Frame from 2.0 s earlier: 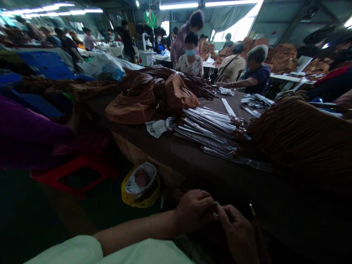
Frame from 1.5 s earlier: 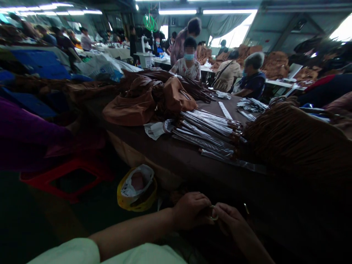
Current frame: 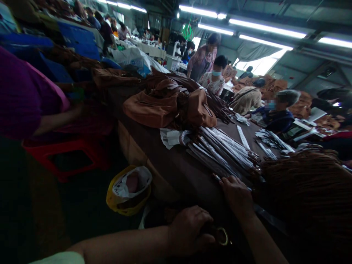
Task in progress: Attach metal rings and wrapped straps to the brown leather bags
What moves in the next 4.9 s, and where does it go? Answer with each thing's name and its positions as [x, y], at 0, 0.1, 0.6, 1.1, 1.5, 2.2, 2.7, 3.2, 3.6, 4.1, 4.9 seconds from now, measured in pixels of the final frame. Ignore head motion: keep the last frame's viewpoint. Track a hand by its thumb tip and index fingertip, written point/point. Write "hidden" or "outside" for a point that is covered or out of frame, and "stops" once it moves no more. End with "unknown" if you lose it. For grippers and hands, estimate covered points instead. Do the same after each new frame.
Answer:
brown fringed leather bag: [212, 248] [214, 243] [219, 251] [219, 251] outside outside outside outside outside outside outside
gold metal ring: [222, 236] [224, 229] [224, 229] [224, 229] [225, 230] [226, 239] [222, 245] [221, 253] [222, 257] outside [220, 255]
plastic-wrapped brown strap: [250, 204] [252, 204] [261, 213] [271, 230] [283, 259] outside outside outside outside outside outside
left hand: [216, 244]/[214, 221] [214, 217]/[213, 204] [217, 188]/[216, 188] [220, 205]/[220, 203] [228, 253]/[227, 230] [231, 256]/[227, 233] [226, 263]/[220, 240] outside/[216, 249] outside/[213, 250] outside outside/[218, 251]
right hand: [222, 182]/[222, 184] [225, 185]/[222, 185] [236, 198]/[231, 191] [236, 206]/[230, 206] [253, 221]/[250, 232] [230, 238]/[234, 246] [235, 227]/[230, 237] [225, 237]/[229, 252] [223, 238]/[235, 257] [225, 263]/outside [224, 247]/outside

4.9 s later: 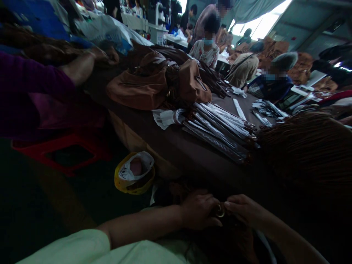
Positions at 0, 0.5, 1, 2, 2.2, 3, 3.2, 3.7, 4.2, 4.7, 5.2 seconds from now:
brown fringed leather bag: [216, 236] [213, 237] [210, 238] [213, 232] [212, 233] [211, 235] [210, 235] [207, 236] [214, 242] [214, 238] [211, 238]
gold metal ring: [219, 210] [217, 212] [213, 215] [218, 209] [219, 208] [217, 207] [214, 208] [212, 199] [219, 223] [216, 214] [215, 214]
plastic-wrapped brown strap: [264, 242] [269, 238] [237, 248] [258, 250] [261, 244] hidden hidden hidden [260, 256] [271, 248] [236, 248]
left hand: [223, 227]/[217, 207] [220, 223]/[212, 213] [217, 233]/[214, 214] [219, 204]/[218, 210] [218, 204]/[212, 210] [216, 199]/[212, 209] [215, 197]/[213, 208] [212, 190]/[212, 203] [221, 212]/[215, 221] [217, 203]/[212, 212] [217, 202]/[213, 214]
right hand: [222, 203]/[232, 215] [226, 213]/[222, 218] [220, 211]/[219, 224] [223, 208]/[229, 221] [225, 210]/[221, 216] [217, 208]/[221, 220] [216, 212]/[215, 221] [210, 209]/[210, 219] [219, 213]/[231, 232] [224, 215]/[221, 221] [220, 211]/[221, 225]

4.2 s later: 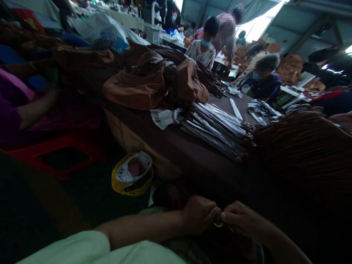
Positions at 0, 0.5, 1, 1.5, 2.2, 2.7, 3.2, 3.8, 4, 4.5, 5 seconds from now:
brown fringed leather bag: [215, 238] [213, 235] [212, 234] [213, 239] [217, 241] [213, 235] [212, 236] [210, 236] [212, 234] [225, 230] [216, 227]
gold metal ring: [218, 220] [215, 211] [215, 211] [216, 214] [217, 223] [214, 216] [217, 217] [215, 214] [216, 212] [220, 217] [225, 240]
plastic-wrapped brown strap: [259, 249] [268, 241] [235, 243] [248, 257] [241, 253] [237, 250] [274, 258] [244, 258] [235, 258] hidden hidden
left hand: [220, 209]/[215, 218] [216, 201]/[211, 209] [216, 200]/[213, 212] [221, 204]/[215, 213] [221, 216]/[213, 220] [218, 206]/[214, 214] [221, 209]/[213, 215] [218, 205]/[212, 212] [218, 201]/[212, 212] [226, 231]/[221, 221] [226, 257]/[220, 235]
right hand: [218, 210]/[231, 228] [223, 212]/[220, 217] [220, 207]/[221, 221] [217, 216]/[219, 231] [228, 225]/[229, 236] [219, 214]/[217, 227] [220, 223]/[219, 231] [215, 217]/[216, 229] [215, 215]/[213, 228] [222, 220]/[221, 235] [227, 235]/[239, 250]

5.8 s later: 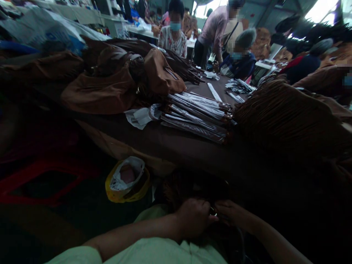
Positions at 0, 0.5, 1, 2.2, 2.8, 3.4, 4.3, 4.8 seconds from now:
brown fringed leather bag: [206, 209] [206, 210] [206, 209] [206, 205] [204, 202] [209, 204] stops
gold metal ring: [213, 212] [213, 221] [214, 221] [216, 214] [208, 201] [216, 210] [215, 211] [214, 214]
plastic-wrapped brown strap: [241, 238] [237, 250] [241, 255] [282, 245] [232, 249] [252, 234] [232, 250] [241, 231]
left hand: [217, 221]/[207, 213] [217, 233]/[208, 220] [217, 231]/[208, 220] [216, 220]/[209, 213] [211, 207]/[209, 204] [220, 222]/[211, 208] [217, 218]/[210, 210] [215, 211]/[215, 215]
right hand: [214, 205]/[220, 216] [217, 218]/[223, 228] [216, 223]/[221, 228] [226, 223]/[219, 223] [210, 207]/[213, 217] [216, 200]/[224, 212] [218, 212]/[221, 220] [221, 210]/[223, 222]

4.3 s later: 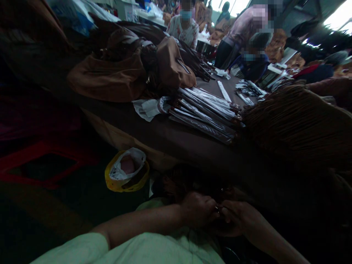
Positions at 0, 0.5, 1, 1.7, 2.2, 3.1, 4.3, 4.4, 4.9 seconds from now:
brown fringed leather bag: [210, 202] [210, 201] [212, 199] [210, 198] [209, 197] [211, 198] [224, 205] [228, 209] [249, 226]
gold metal ring: [218, 210] [217, 213] [220, 208] [221, 214] [219, 209] [223, 206] [230, 222] [234, 226] hidden
plastic-wrapped brown strap: [234, 249] [244, 232] [244, 233] [243, 232] [274, 236] hidden hidden hidden hidden
left hand: [219, 217]/[212, 208] [219, 211]/[217, 214] [221, 219]/[220, 203] [221, 226]/[215, 211] [221, 219]/[212, 208] [222, 215]/[220, 205] [225, 223]/[225, 220] [229, 227]/[229, 223] [255, 259]/[249, 248]
right hand: [221, 212]/[223, 219] [226, 210]/[226, 222] [224, 206]/[229, 220] [221, 208]/[227, 224] [220, 214]/[221, 218] [224, 207]/[228, 218] [241, 236]/[240, 241] [246, 243]/[245, 248] [262, 258]/[262, 263]

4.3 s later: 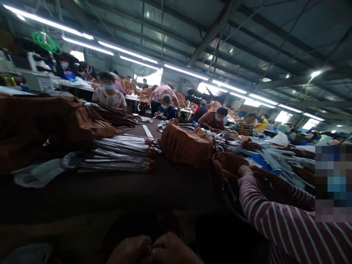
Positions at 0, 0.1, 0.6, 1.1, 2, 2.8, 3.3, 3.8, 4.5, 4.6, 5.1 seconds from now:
brown fringed leather bag: [146, 235] [149, 236] [164, 238] [162, 228] [152, 222] [144, 220] [145, 225] [146, 236] [140, 232] [140, 232] [143, 235]
gold metal ring: [150, 249] [154, 251] hidden hidden hidden [152, 232] [153, 238] [154, 244] [150, 241] [149, 238] [151, 237]
plastic-wrapped brown strap: hidden hidden hidden hidden hidden hidden hidden hidden [173, 249] [172, 250] [182, 231]
left hand: [148, 257]/[148, 253] [152, 259]/[152, 254] outside/[167, 263] [168, 257]/[168, 248] [160, 244]/[157, 237] [151, 250]/[152, 238] [151, 261]/[153, 245] [152, 256]/[154, 247] [148, 247]/[151, 239] [148, 244]/[151, 236] [150, 241]/[151, 236]
right hand: [156, 257]/outside [161, 260]/outside [171, 262]/outside [207, 186]/[202, 186] [183, 194]/[179, 194] [197, 177]/[194, 177] [193, 180]/[190, 180] unknown

